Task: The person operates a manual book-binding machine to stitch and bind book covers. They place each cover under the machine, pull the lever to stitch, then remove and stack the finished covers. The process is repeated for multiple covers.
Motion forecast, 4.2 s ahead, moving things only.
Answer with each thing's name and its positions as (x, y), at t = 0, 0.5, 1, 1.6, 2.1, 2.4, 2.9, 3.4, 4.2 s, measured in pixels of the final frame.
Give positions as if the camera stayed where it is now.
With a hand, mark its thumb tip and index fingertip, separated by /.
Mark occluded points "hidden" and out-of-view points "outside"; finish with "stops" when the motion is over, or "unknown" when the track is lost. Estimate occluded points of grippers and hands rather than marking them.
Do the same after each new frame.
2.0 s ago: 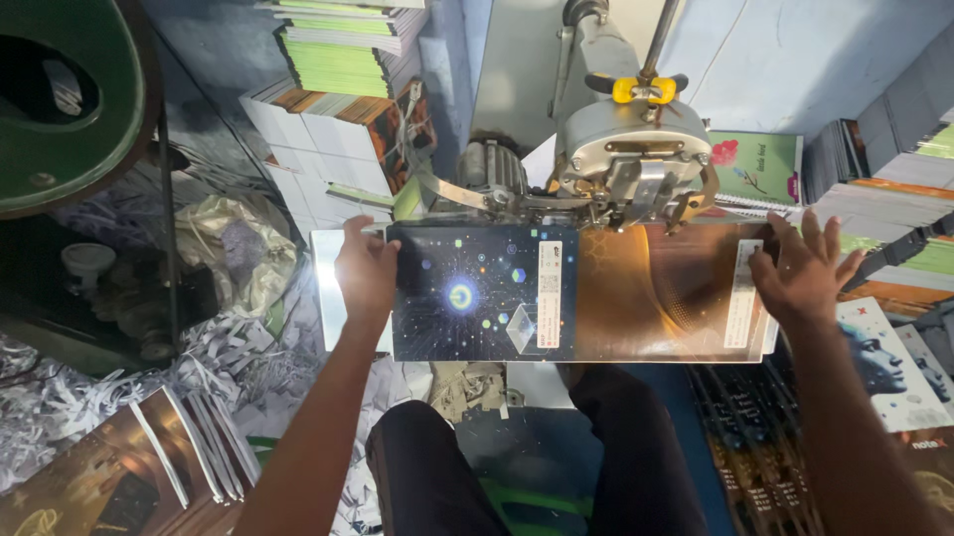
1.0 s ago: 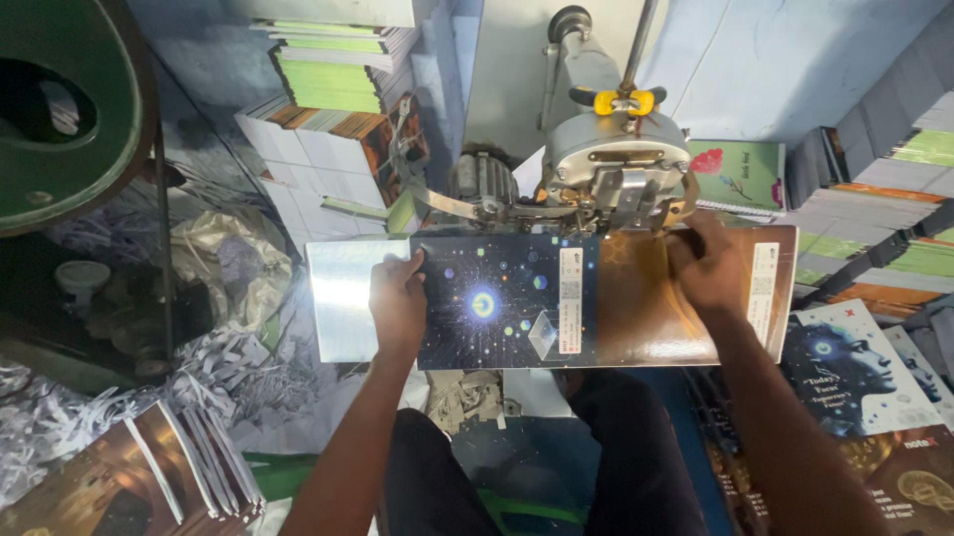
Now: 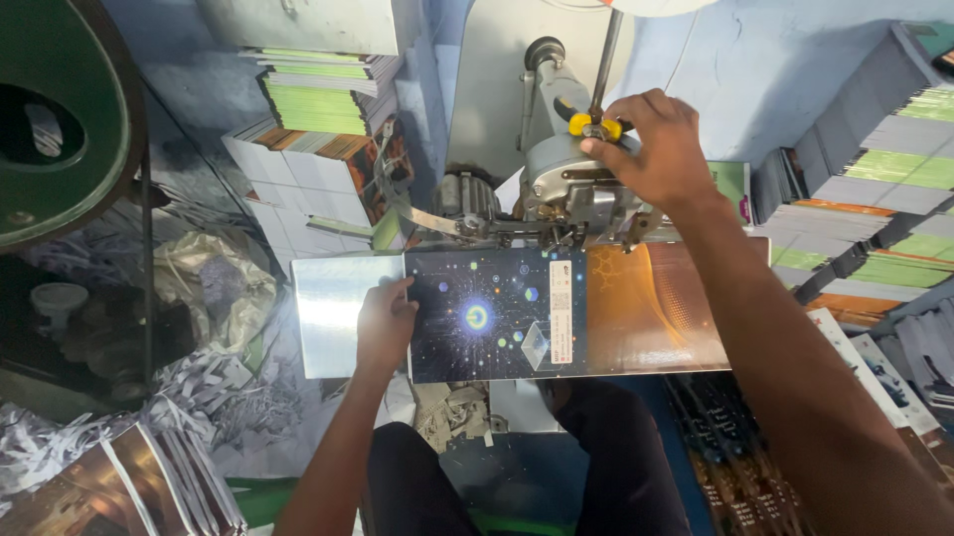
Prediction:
yellow and black pliers: (593, 127) (608, 135) (550, 299) (521, 298) (521, 294) (521, 292) (522, 285) stops
left hand: (412, 307)/(407, 282) (440, 312)/(428, 281) (538, 343)/(553, 324) (525, 320)/(534, 317) (528, 304)/(537, 299) (528, 303)/(533, 298) (537, 300)/(535, 298) (543, 301)/(532, 297) (532, 317)/(526, 309)
right hand: (589, 148)/(612, 119) (615, 135)/(638, 132) (571, 260)/(559, 271) (535, 272)/(518, 292) (533, 259)/(521, 288) (534, 257)/(521, 286) (534, 253)/(525, 282) (548, 270)/(540, 279) (554, 257)/(540, 254)

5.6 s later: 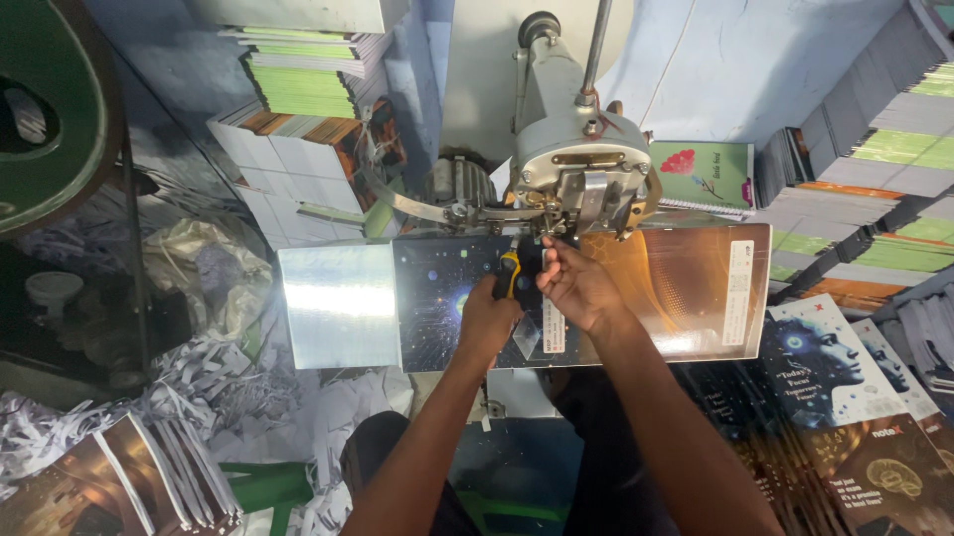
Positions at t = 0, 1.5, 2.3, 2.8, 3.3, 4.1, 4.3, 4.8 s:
yellow and black pliers: (508, 272) (472, 369) (509, 277) (511, 266) (515, 267) (523, 267) (517, 268) (509, 268)
left hand: (517, 310)/(509, 298) (468, 404)/(464, 395) (529, 312)/(532, 298) (534, 289)/(530, 286) (531, 294)/(511, 270) (546, 292)/(518, 269) (540, 290)/(517, 270) (528, 294)/(503, 275)
right hand: (560, 243)/(548, 242) (506, 246)/(493, 247) (517, 273)/(511, 265) (517, 262)/(510, 254) (505, 262)/(501, 259) (515, 262)/(516, 252) (509, 264)/(507, 259) (502, 261)/(496, 259)

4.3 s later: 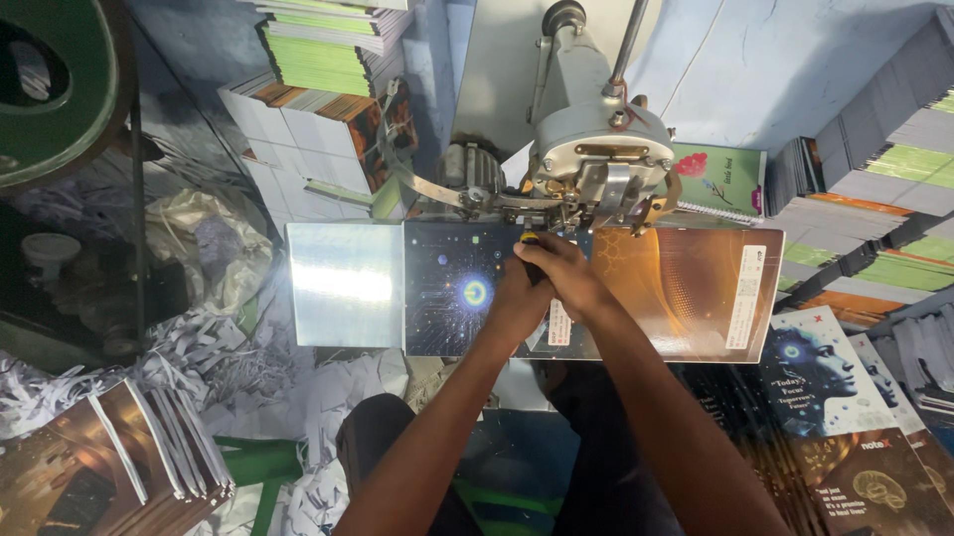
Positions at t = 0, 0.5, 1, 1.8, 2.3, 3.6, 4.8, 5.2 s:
right hand: (524, 248)/(520, 244) (517, 245)/(510, 243) (522, 241)/(510, 241) (536, 243)/(525, 240) (542, 249)/(547, 235) (540, 261)/(557, 227) (546, 261)/(549, 244) (540, 260)/(539, 245)

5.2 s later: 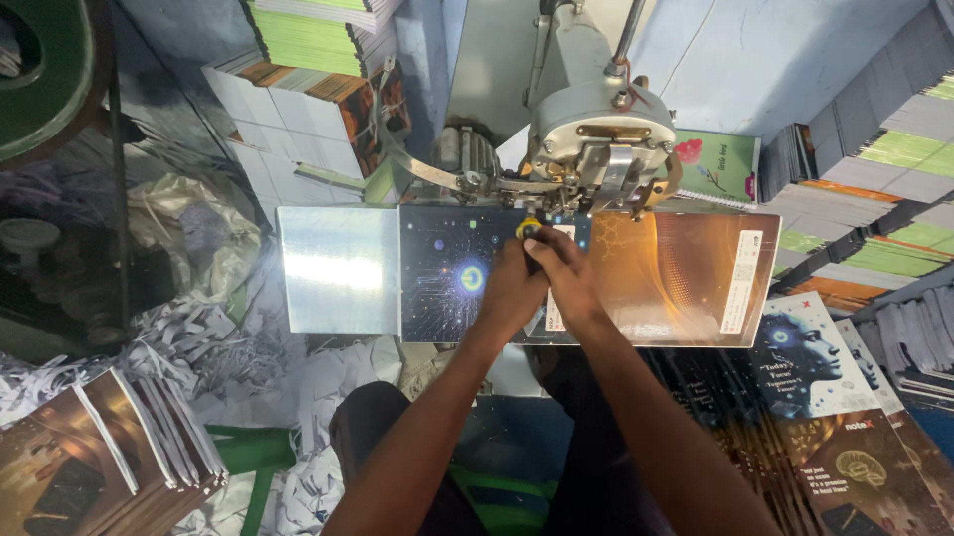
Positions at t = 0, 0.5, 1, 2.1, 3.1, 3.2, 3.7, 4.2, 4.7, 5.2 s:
yellow and black pliers: (528, 240) (522, 237) (534, 242) (528, 244) (474, 262) (470, 263) (469, 256) (622, 38) (601, 72) (608, 72)
left hand: (549, 262)/(525, 247) (535, 263)/(520, 252) (550, 267)/(529, 250) (537, 275)/(519, 255) (482, 293)/(469, 280) (477, 297)/(464, 275) (455, 297)/(471, 269) (442, 236)/(436, 207) (425, 251)/(418, 229) (427, 254)/(399, 221)
right hand: (534, 247)/(533, 232) (528, 243)/(524, 230) (546, 243)/(542, 234) (549, 238)/(540, 225) (481, 232)/(488, 212) (478, 235)/(487, 213) (479, 236)/(461, 229) (646, 35)/(636, 12) (621, 79)/(609, 54) (674, 78)/(678, 51)

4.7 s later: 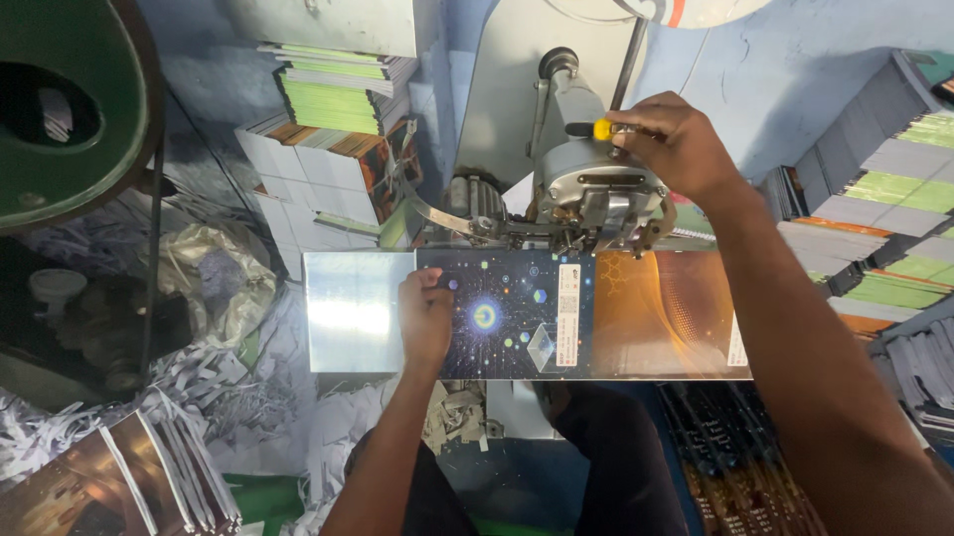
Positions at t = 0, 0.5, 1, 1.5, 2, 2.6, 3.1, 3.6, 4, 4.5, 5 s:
long notebook with blue space and orange cover: (593, 313) (593, 313) (615, 316) (620, 316) (615, 318) (613, 319) (615, 318) (618, 318) (627, 317) (645, 317) (676, 317)
left hand: (443, 294)/(435, 273) (445, 296)/(418, 266) (458, 296)/(451, 267) (463, 299)/(457, 269) (458, 301)/(451, 271) (456, 303)/(450, 270) (456, 303)/(450, 270) (458, 303)/(454, 272) (467, 301)/(463, 272) (485, 299)/(481, 271) (516, 300)/(516, 271)
right hand: (620, 137)/(608, 117) (667, 136)/(669, 112) (676, 248)/(679, 237) (638, 273)/(643, 257) (628, 277)/(636, 261) (626, 278)/(634, 263) (628, 278)/(633, 259) (632, 278)/(641, 262) (639, 276)/(646, 258) (659, 274)/(661, 252) (647, 274)/(652, 249)

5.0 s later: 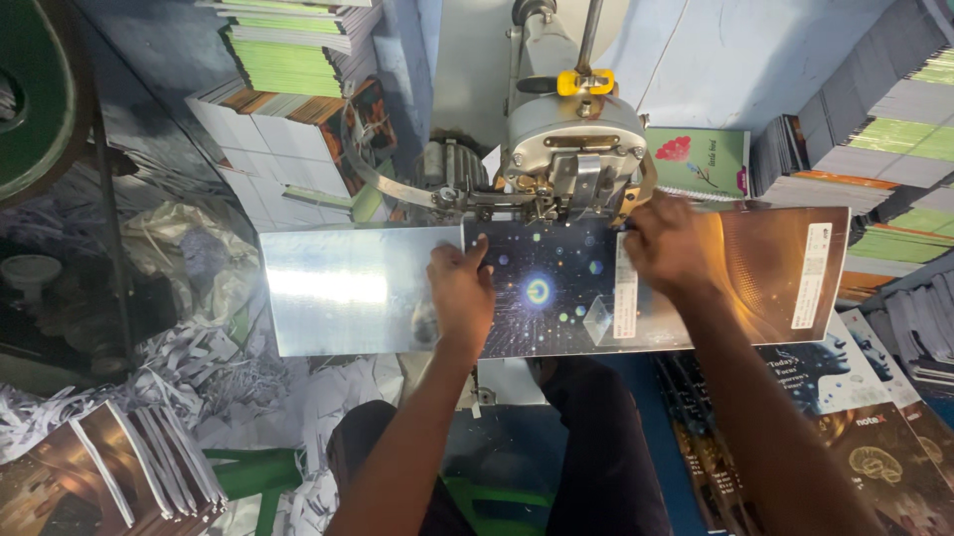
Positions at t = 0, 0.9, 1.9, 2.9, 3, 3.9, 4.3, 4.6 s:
long notebook with blue space and orange cover: (653, 281) (668, 281) (715, 278) (713, 278) (713, 277) (797, 303) (857, 331) outside
left hand: (487, 270)/(485, 239) (504, 270)/(503, 239) (540, 276)/(535, 235) (543, 275)/(539, 234) (543, 274)/(540, 234) (544, 279)/(540, 235) (542, 279)/(536, 234) (539, 282)/(531, 237)
right hand: (625, 237)/(631, 210) (601, 251)/(610, 217) (593, 257)/(600, 212) (693, 265)/(671, 199) (704, 264)/(678, 200) (802, 270)/(806, 246) (902, 341)/(910, 328) outside

